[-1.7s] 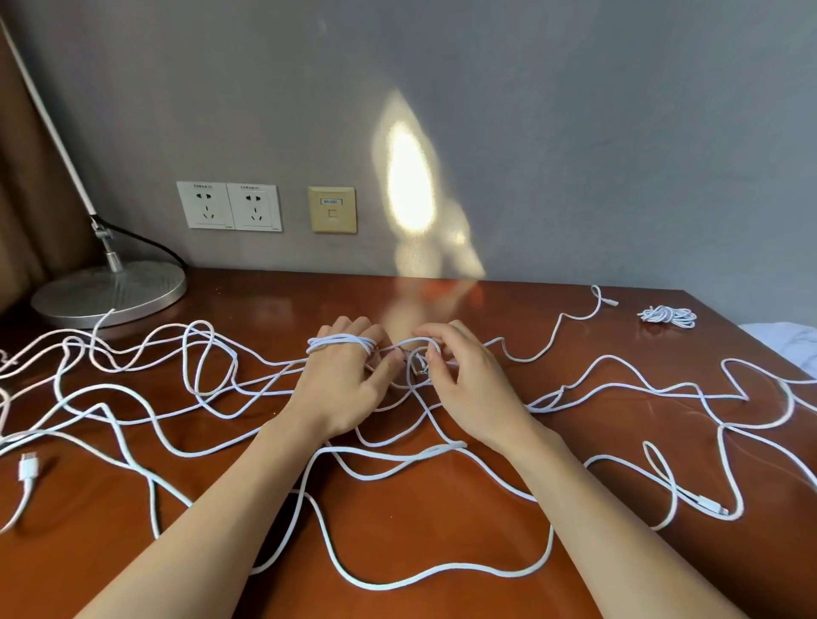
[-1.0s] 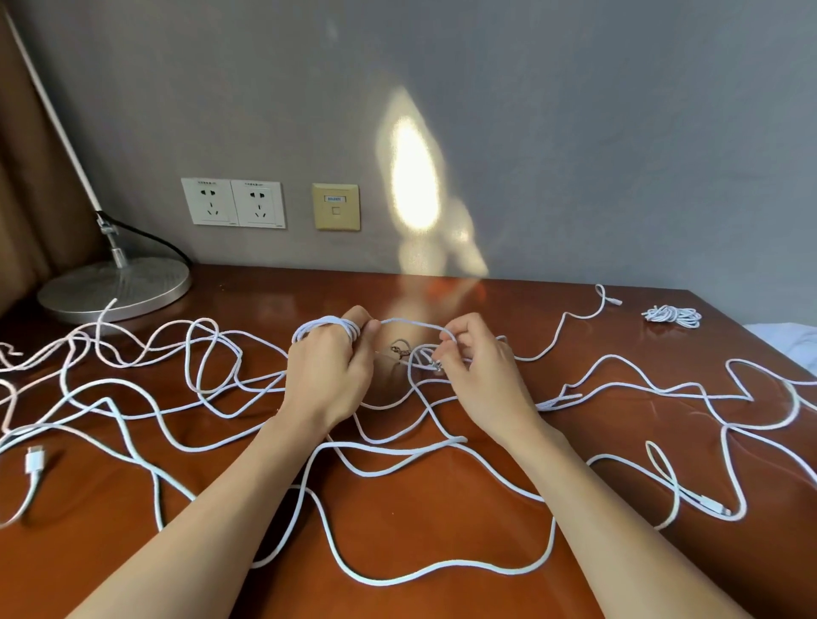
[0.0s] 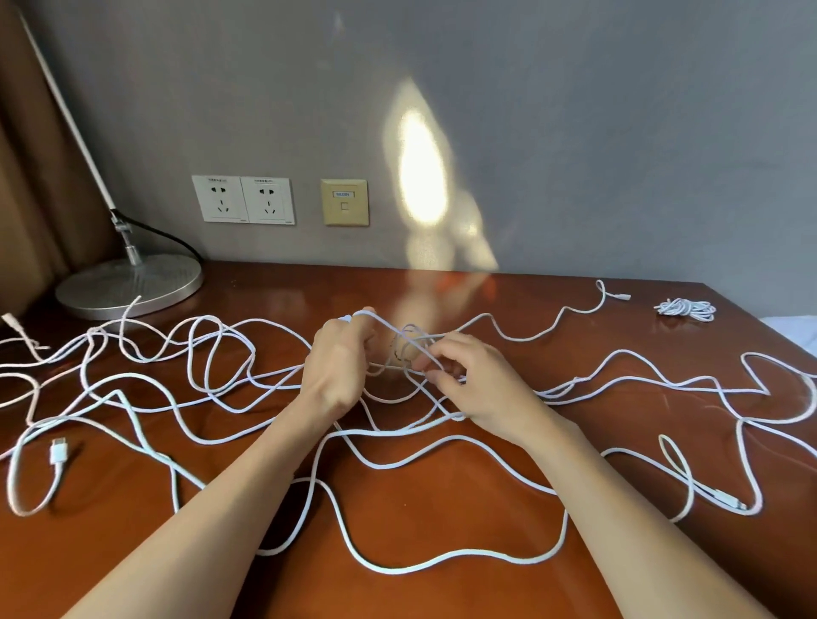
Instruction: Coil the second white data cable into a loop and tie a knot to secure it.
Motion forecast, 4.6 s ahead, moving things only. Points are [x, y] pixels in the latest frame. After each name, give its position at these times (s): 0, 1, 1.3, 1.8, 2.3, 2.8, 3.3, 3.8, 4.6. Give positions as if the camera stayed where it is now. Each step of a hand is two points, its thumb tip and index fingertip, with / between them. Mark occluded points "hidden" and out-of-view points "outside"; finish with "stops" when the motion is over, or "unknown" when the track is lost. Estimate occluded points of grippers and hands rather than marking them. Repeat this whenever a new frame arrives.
white data cable: [374, 316] [367, 310] [373, 337] [352, 345] [353, 320] [359, 321] [353, 327] [365, 310] [346, 304]
left hand: [368, 317]/[357, 357] [345, 303]/[325, 341] [324, 303]/[309, 331] [326, 296]/[340, 283] [367, 309]/[382, 303] [393, 326]/[381, 339] [375, 318]/[345, 356] [371, 310]/[350, 354] [339, 301]/[317, 339]
right hand: [428, 373]/[413, 371] [450, 323]/[443, 320] [423, 355]/[409, 344] [417, 366]/[402, 356] [443, 330]/[437, 302] [444, 330]/[450, 324] [440, 341]/[436, 332] [436, 341]/[437, 330] [463, 330]/[455, 323]

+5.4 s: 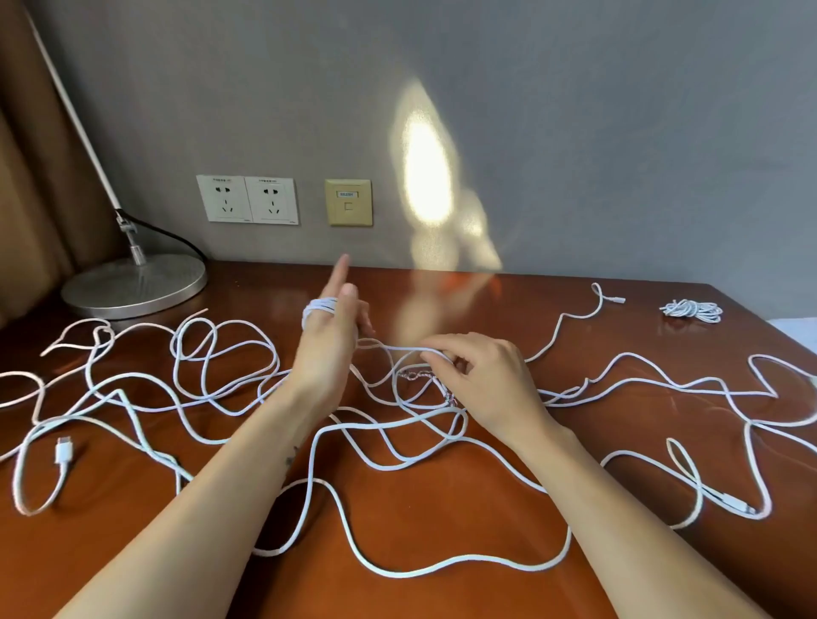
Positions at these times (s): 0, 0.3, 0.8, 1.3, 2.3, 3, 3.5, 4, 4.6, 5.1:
white data cable: [327, 309] [364, 325] [360, 320] [330, 303] [363, 310] [334, 317] [339, 328] [337, 322] [346, 311] [348, 315]
left hand: [344, 281]/[340, 251] [395, 319]/[406, 280] [401, 332]/[391, 335] [366, 297]/[357, 317] [372, 302]/[345, 358] [340, 307]/[330, 342] [299, 300]/[312, 320] [318, 288]/[335, 281] [384, 300]/[344, 249] [391, 319]/[391, 318]
right hand: [428, 355]/[420, 341] [442, 334]/[445, 315] [436, 340]/[437, 318] [426, 365]/[414, 370] [479, 312]/[471, 302] [470, 331]/[458, 325] [446, 342]/[434, 331] [437, 348]/[428, 317] [451, 336]/[442, 309] [454, 324]/[445, 310]

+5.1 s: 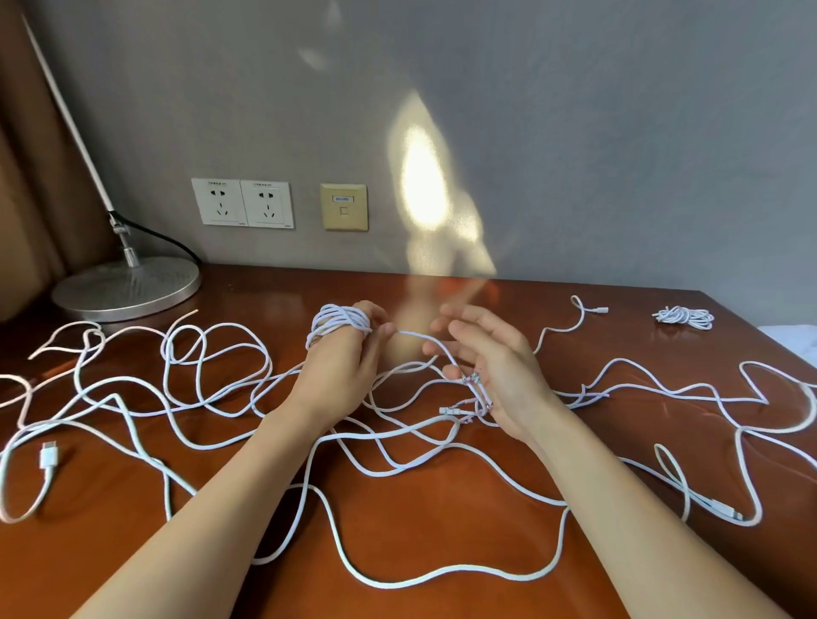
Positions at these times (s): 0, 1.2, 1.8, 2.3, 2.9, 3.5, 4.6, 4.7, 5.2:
white data cable: [342, 319] [345, 325] [363, 349] [361, 344] [367, 347] [386, 368] [405, 367] [407, 362] [423, 349]
left hand: [386, 324]/[385, 323] [381, 322]/[342, 356] [378, 329]/[354, 371] [373, 310]/[353, 367] [339, 287]/[353, 368] [370, 297]/[379, 396] [395, 351]/[401, 341] [399, 346]/[406, 335] [419, 350]/[422, 323]
right hand: [448, 329]/[439, 315] [448, 333]/[441, 330] [453, 332]/[445, 344] [417, 355]/[414, 357] [439, 350]/[414, 323] [416, 347]/[400, 336] [422, 347]/[418, 358] [428, 343]/[428, 358] [446, 331]/[441, 352]

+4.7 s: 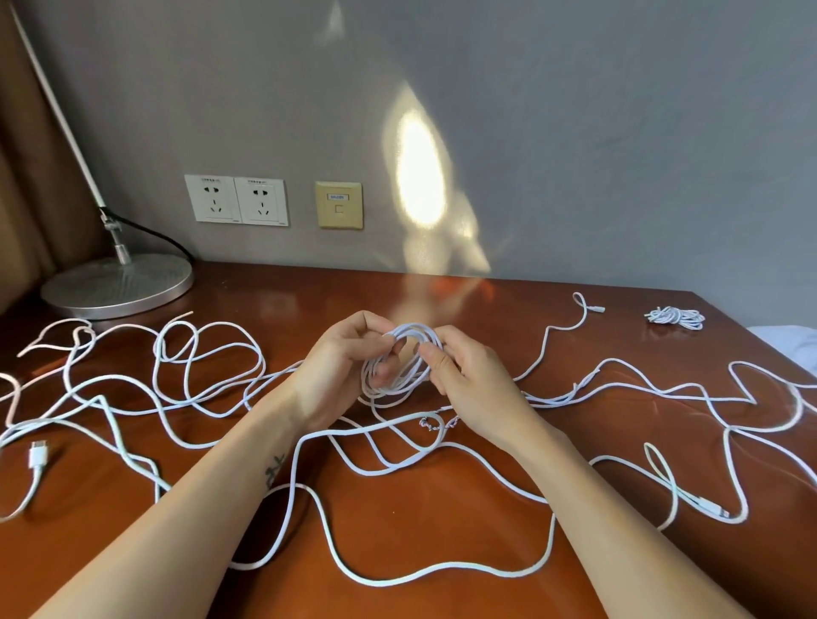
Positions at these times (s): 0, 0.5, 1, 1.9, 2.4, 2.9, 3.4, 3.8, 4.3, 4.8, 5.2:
white data cable: [401, 361] [416, 348] [415, 335] [407, 330] [381, 319] [386, 331] [411, 339] [438, 370] [445, 377] [438, 358] [402, 314]
left hand: [392, 345]/[399, 335] [412, 349]/[416, 322] [394, 330]/[402, 340] [383, 320]/[394, 334] [361, 309]/[372, 321] [362, 319]/[371, 320] [399, 333]/[392, 350] [426, 352]/[431, 350] [398, 368]/[440, 361] [409, 341]/[429, 356] [382, 311]/[401, 325]
right hand: [422, 342]/[421, 357] [439, 330]/[435, 351] [440, 326]/[433, 345] [445, 332]/[446, 336] [421, 356]/[404, 342] [412, 366]/[397, 355] [437, 335]/[425, 337] [466, 315]/[450, 327] [474, 317]/[459, 332] [464, 316]/[459, 317] [425, 349]/[414, 350]

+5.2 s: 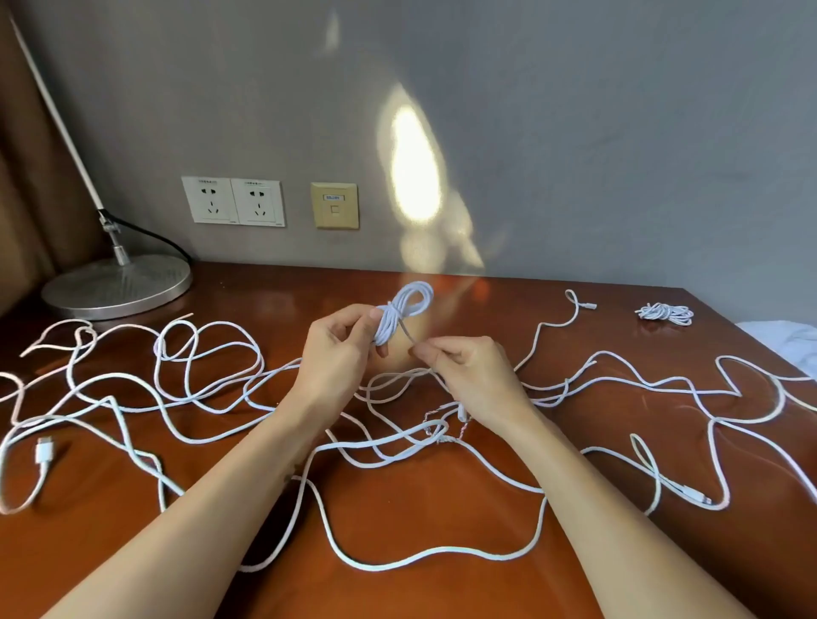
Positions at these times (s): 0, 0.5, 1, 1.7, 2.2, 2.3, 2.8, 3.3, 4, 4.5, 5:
white data cable: [397, 311] [382, 320] [373, 323] [428, 360] [430, 361] [429, 361] [427, 347] [390, 328] [385, 327] [389, 332] [390, 332]
left hand: [377, 308]/[396, 322] [368, 314]/[372, 334] [357, 315]/[365, 328] [413, 348]/[418, 351] [433, 365]/[418, 355] [427, 360]/[418, 355] [418, 347]/[417, 354] [386, 322]/[384, 334] [384, 332]/[372, 334] [384, 337]/[383, 334] [382, 339]/[381, 337]
right hand: [419, 345]/[409, 346] [409, 361]/[392, 362] [402, 355]/[390, 353] [441, 324]/[431, 326] [440, 324]/[434, 320] [438, 325]/[433, 321] [445, 337]/[445, 329] [409, 356]/[399, 354] [414, 345]/[415, 348] [430, 327]/[416, 320] [413, 343]/[417, 338]

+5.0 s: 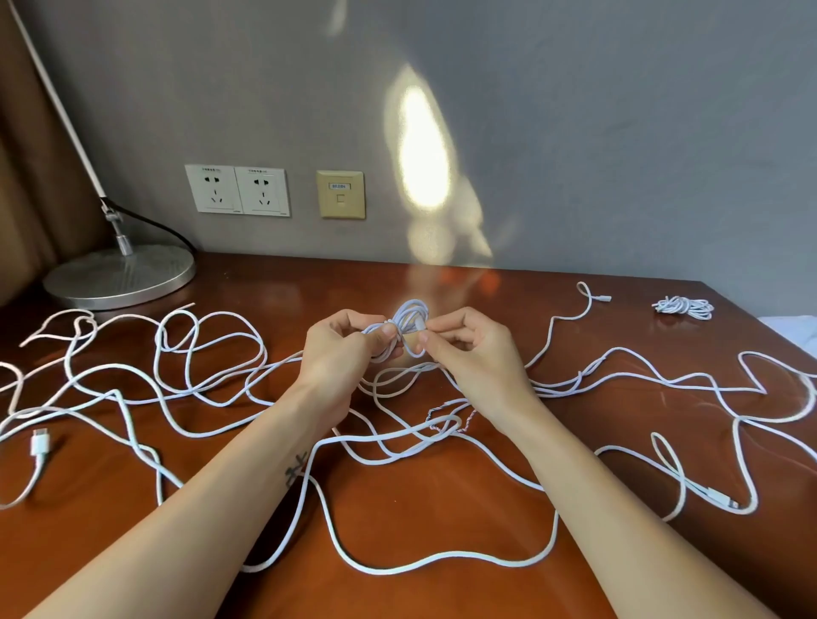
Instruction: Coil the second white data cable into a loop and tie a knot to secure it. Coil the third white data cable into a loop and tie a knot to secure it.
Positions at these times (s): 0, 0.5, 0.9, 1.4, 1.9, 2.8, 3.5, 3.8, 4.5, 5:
white data cable: [397, 324] [402, 333] [404, 338] [417, 344] [403, 334] [465, 318] [639, 321] [681, 329] [677, 318] [685, 316]
left hand: [389, 332]/[387, 330] [399, 339]/[389, 338] [398, 348]/[388, 344] [407, 350]/[401, 348] [397, 337]/[390, 337] [470, 328]/[457, 306] [625, 331]/[622, 309] [674, 338]/[667, 315] [675, 324]/[657, 303] [663, 321]/[660, 289]
right hand: [420, 335]/[425, 330] [432, 335]/[447, 326] [446, 325]/[434, 317] [459, 308]/[447, 319] [431, 343]/[433, 327] [490, 315]/[503, 316] [673, 322]/[679, 328] [714, 330]/[720, 335] [702, 315]/[711, 316] [737, 313]/[728, 317]

